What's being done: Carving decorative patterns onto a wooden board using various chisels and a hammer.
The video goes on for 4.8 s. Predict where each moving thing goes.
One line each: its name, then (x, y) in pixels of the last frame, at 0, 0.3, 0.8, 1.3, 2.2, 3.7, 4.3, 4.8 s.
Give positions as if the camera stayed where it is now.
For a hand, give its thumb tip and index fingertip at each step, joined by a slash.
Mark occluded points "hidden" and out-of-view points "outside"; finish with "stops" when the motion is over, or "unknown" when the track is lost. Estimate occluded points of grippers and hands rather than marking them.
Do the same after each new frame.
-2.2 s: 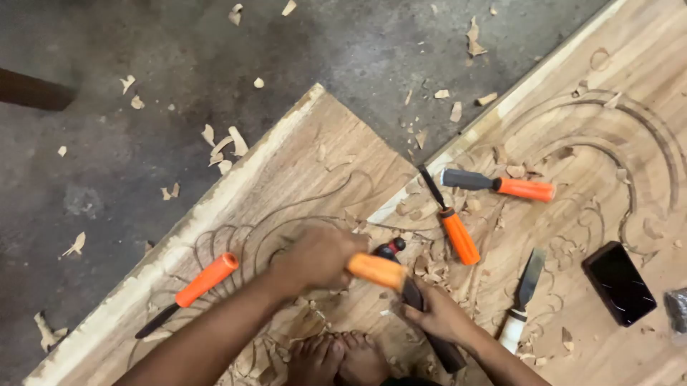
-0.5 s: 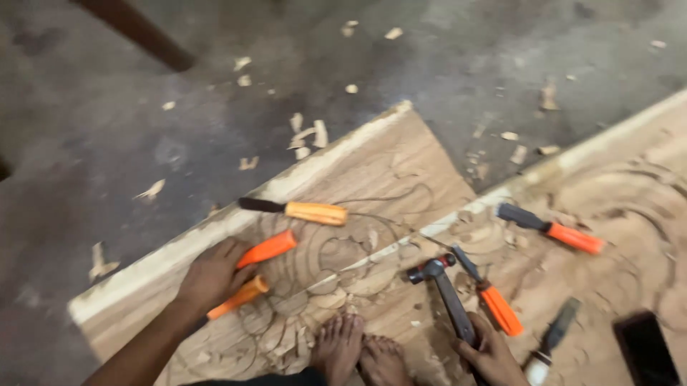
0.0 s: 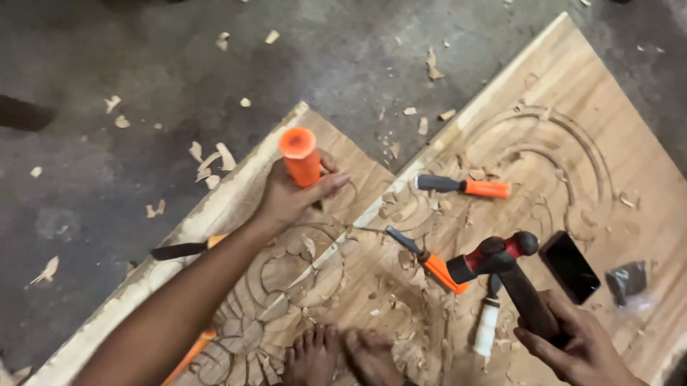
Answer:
red and black ball-peen hammer: (521, 292) (524, 304) outside (426, 196) (497, 233) (399, 307) (393, 316) (395, 315)
wide chisel with bright orange handle: (306, 172) (318, 164) (325, 175) (336, 181) (322, 171) (393, 216) (230, 284) (229, 285)
wide gouge with yellow-orange handle: (188, 357) (188, 357) (188, 357) (188, 357) (188, 357) (188, 357) (188, 357) outside
left hand: (338, 182)/(332, 171) (345, 160)/(331, 159) (364, 175)/(353, 179) (360, 177)/(354, 159) (364, 177)/(347, 177) (411, 229)/(408, 207) (263, 302)/(270, 269) (174, 369)/(157, 345)
right hand: (516, 335)/(527, 315) (516, 343)/(521, 320) (465, 332)/(459, 327) (437, 220)/(439, 197) (469, 257)/(476, 249) (411, 337)/(403, 318) (413, 345)/(394, 326) unknown

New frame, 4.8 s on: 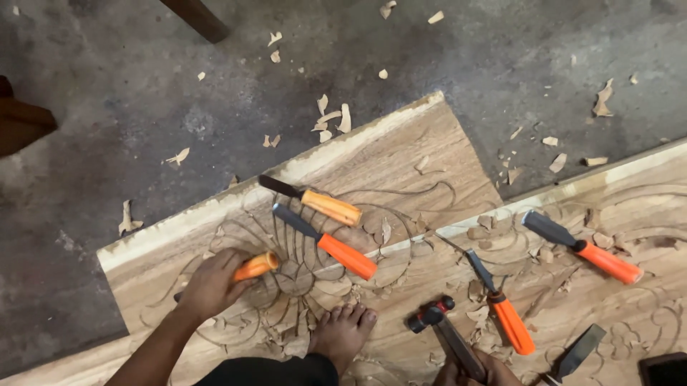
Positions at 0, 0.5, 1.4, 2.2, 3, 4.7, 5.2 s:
red and black ball-peen hammer: (458, 339) (461, 339) (575, 313) outside outside hidden (610, 258)
wide gouge with yellow-orange handle: (231, 278) (324, 177) (399, 161) (418, 172) (419, 170) (500, 146) (501, 148)
left hand: (255, 280)/(249, 255) (290, 132)/(335, 131) (383, 127)/(384, 136) (429, 148)/(416, 158) (435, 151)/(421, 161) (502, 159)/(493, 154) (518, 161)/(505, 157)

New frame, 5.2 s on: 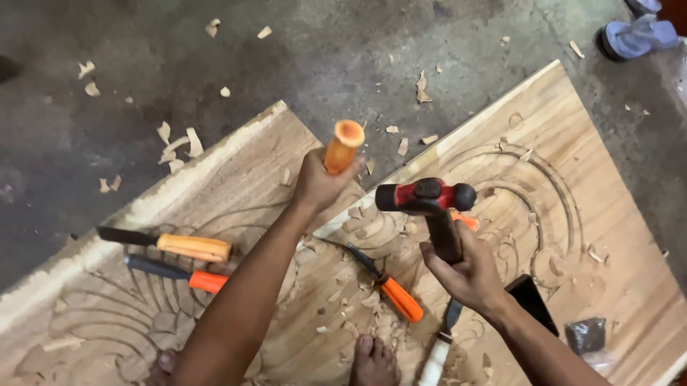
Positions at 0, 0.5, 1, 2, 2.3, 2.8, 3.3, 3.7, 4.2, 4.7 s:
red and black ball-peen hammer: (441, 228) (649, 280) (495, 215) (362, 343) (357, 347) (345, 345) (347, 341) (353, 337) (428, 310) (616, 278)
yellow-orange chisel with battered handle end: (164, 242) (164, 242) (164, 242) (164, 242) (164, 242) (164, 242) (168, 249) (251, 184) (349, 166) (388, 181)
wide gouge with yellow-orange handle: (337, 161) (329, 188) (344, 198) (343, 193) (346, 185) (202, 309) (181, 332) stops
left hand: (360, 169)/(351, 168) (356, 190)/(348, 193) (363, 207)/(357, 200) (358, 210)/(345, 177) (370, 202)/(363, 194) (206, 324)/(219, 295) (214, 276)/(211, 250) (253, 196)/(249, 157) (358, 175)/(347, 179) (386, 196)/(380, 188)
right hand: (426, 252)/(436, 241) (368, 345)/(375, 342) (464, 240)/(479, 211) (379, 363)/(373, 349) (377, 349)/(368, 353) (365, 375)/(353, 364) (363, 371)/(349, 354) (370, 370)/(358, 340) (413, 340)/(416, 310) (468, 280)/(460, 272)

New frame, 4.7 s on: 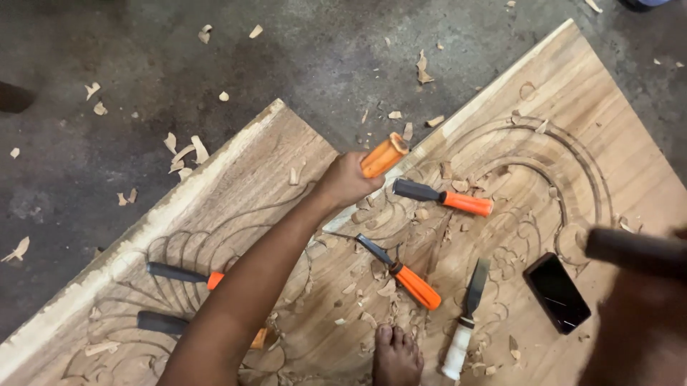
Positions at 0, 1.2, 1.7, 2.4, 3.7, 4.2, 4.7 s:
red and black ball-peen hammer: (649, 253) (615, 221) (611, 222) (459, 216) (591, 254) (543, 221) (611, 276)
yellow-orange chisel with battered handle end: (368, 168) (380, 165) (379, 172) (348, 185) (337, 172) (339, 178) (324, 179)
left hand: (382, 178)/(377, 170) (375, 185)/(372, 176) (373, 190)/(370, 181) (352, 199)/(348, 185) (343, 191)/(332, 179) (349, 197)/(347, 186) (339, 196)/(334, 190)
right hand: (479, 260)/(471, 251) (612, 219)/(581, 234) (562, 204)/(551, 223) (442, 242)/(449, 235) (602, 231)/(593, 254) (470, 238)/(478, 231) (473, 217)/(479, 201)

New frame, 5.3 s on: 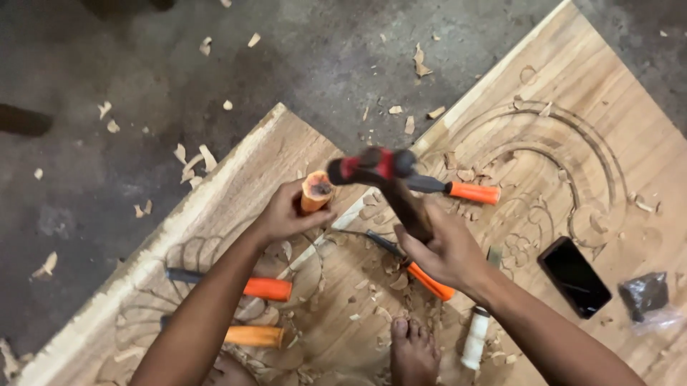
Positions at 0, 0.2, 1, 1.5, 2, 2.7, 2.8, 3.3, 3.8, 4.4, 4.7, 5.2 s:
red and black ball-peen hammer: (399, 199) (426, 258) (375, 323) (478, 283) (471, 122) (646, 139) (656, 149) (666, 169) (660, 171) (646, 172) (630, 155) (626, 159)
yellow-orange chisel with battered handle end: (312, 199) (313, 198) (325, 156) (353, 135) (366, 148) (367, 141) (391, 136) (395, 141) (390, 147) (398, 156) (361, 174) (357, 178)
left hand: (330, 215)/(326, 194) (327, 217)/(323, 170) (350, 147)/(341, 156) (373, 138)/(367, 142) (386, 145)/(379, 141) (386, 144)/(381, 140) (397, 140)/(389, 136) (403, 149)/(391, 144) (394, 157)/(385, 149) (402, 167)/(395, 155) (385, 171)/(378, 166) (381, 177)/(373, 172)
right hand: (403, 235)/(411, 220) (416, 294)/(417, 274) (388, 355)/(384, 320) (450, 325)/(447, 288) (468, 169)/(476, 145) (598, 136)/(604, 110) (677, 112)/(656, 115) (470, 189)/(472, 161) (657, 145)/(635, 162) (680, 147)/(653, 171) (579, 178)/(599, 151) (570, 181)/(574, 174)

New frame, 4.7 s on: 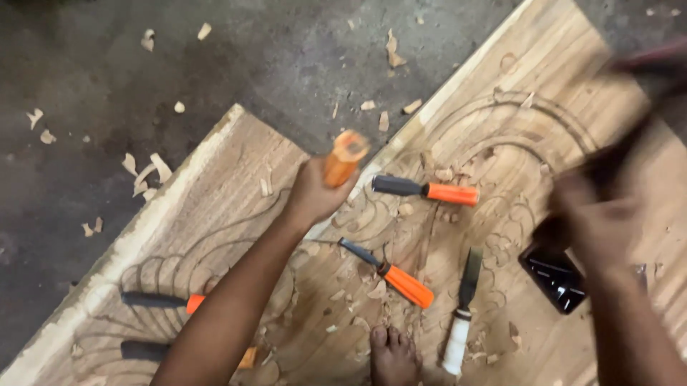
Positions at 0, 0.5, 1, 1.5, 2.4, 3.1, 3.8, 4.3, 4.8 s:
red and black ball-peen hammer: (617, 155) (611, 157) (618, 158) (626, 160) (478, 183) (626, 186) (470, 171) (506, 173) (567, 181)
yellow-orange chisel with battered handle end: (337, 172) (333, 176) (336, 168) (341, 171) (344, 172) (359, 159) (362, 162) (361, 165) (350, 170)
left hand: (363, 168)/(355, 162) (359, 175)/(350, 168) (362, 170)/(352, 163) (369, 174)/(364, 155) (360, 184)/(354, 168) (363, 176)/(357, 159) (369, 177)/(357, 166) (366, 181)/(357, 170) (355, 185)/(348, 173)
right hand: (564, 179)/(585, 150) (554, 180)/(558, 171) (561, 176)/(574, 155) (562, 181)/(572, 174) (464, 216)/(471, 194) (606, 167)/(606, 184) (490, 193)/(478, 194) (496, 192)/(494, 187) (519, 193)/(518, 188)

